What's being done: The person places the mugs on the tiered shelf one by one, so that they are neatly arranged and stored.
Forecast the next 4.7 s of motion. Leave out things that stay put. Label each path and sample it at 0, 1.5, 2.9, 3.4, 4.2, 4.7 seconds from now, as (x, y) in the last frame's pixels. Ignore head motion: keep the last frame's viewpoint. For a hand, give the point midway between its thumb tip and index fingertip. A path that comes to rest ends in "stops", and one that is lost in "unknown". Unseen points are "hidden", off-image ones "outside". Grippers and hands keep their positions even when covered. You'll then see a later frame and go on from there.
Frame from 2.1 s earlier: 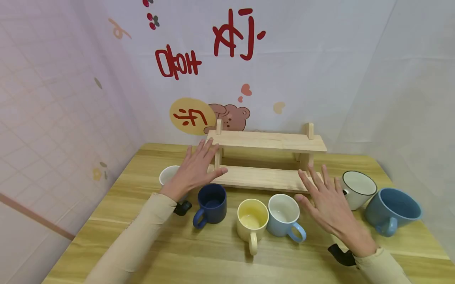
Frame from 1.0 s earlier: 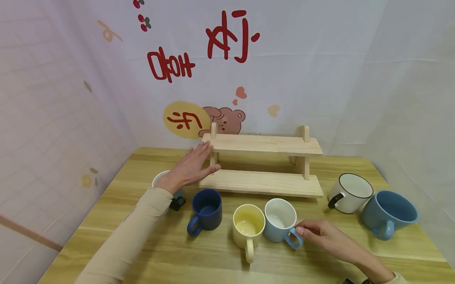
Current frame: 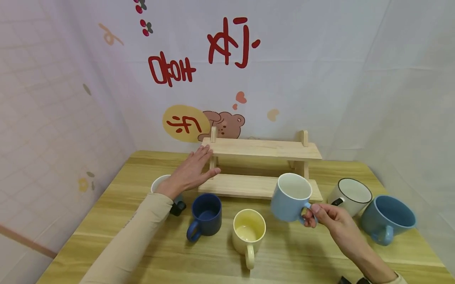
light blue mug with white interior: (291, 198) (301, 138) (296, 138) stops
right hand: (312, 216) (307, 150) (300, 147) (311, 153) (292, 196) (280, 228)

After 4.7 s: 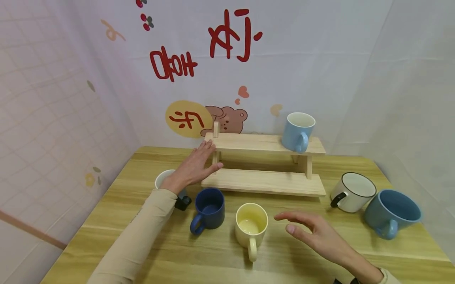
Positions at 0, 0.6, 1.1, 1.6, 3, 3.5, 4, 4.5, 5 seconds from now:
yellow mug: (251, 226) (251, 226) (251, 226) (253, 226) (268, 150) (270, 132) (269, 130) stops
right hand: (282, 223) (266, 250) (254, 260) (261, 258) (273, 171) (272, 147) (268, 138) (266, 138) (275, 164)

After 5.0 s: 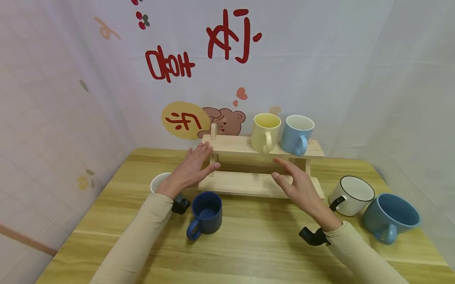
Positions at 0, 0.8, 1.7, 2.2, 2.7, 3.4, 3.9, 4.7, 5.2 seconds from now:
navy blue mug: (207, 212) (207, 212) (207, 212) (205, 212) (206, 212) (206, 194) (213, 177) (225, 141) (230, 131)
left hand: (215, 157) (188, 172) (177, 221) (191, 230) (193, 232) (194, 215) (203, 197) (220, 157) (228, 142)
right hand: (274, 168) (280, 204) (280, 205) (281, 205) (282, 205) (282, 205) (281, 193) stops

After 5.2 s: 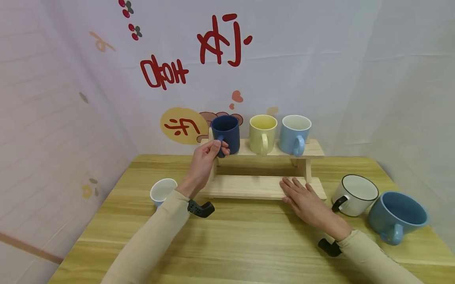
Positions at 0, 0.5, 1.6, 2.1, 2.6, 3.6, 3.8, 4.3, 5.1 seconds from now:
small light blue mug with white interior: (164, 194) (164, 194) (164, 194) (164, 194) (164, 194) (164, 198) (164, 198) (165, 197) (172, 188)
left hand: (223, 144) (228, 143) (199, 179) (164, 194) (139, 205) (157, 214) (163, 213) (161, 215) (165, 212)

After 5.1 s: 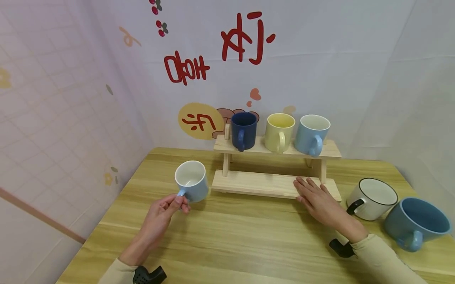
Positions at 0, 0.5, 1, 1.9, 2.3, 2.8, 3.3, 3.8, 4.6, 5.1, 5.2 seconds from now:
small light blue mug with white interior: (192, 181) (210, 175) (224, 170) (235, 171) (237, 171) stops
left hand: (184, 203) (203, 196) (220, 190) (234, 188) (237, 188) (240, 186) (239, 185) (224, 187) (221, 182) stops

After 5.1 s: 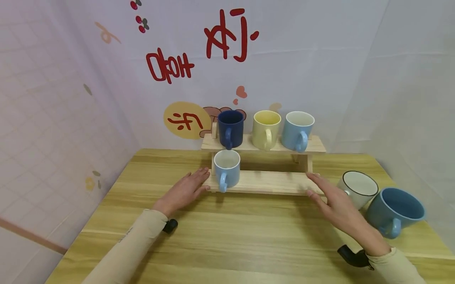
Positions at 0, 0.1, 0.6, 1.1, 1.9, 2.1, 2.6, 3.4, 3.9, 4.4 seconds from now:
white mug with black rim and handle: (358, 189) (358, 189) (358, 189) (358, 189) (355, 189) (355, 189) (354, 191) (332, 175) (296, 175) (271, 176)
right hand: (308, 184) (316, 184) (351, 200) (351, 207) (342, 199) (339, 200) (346, 203) (335, 196) (302, 196) (275, 194)

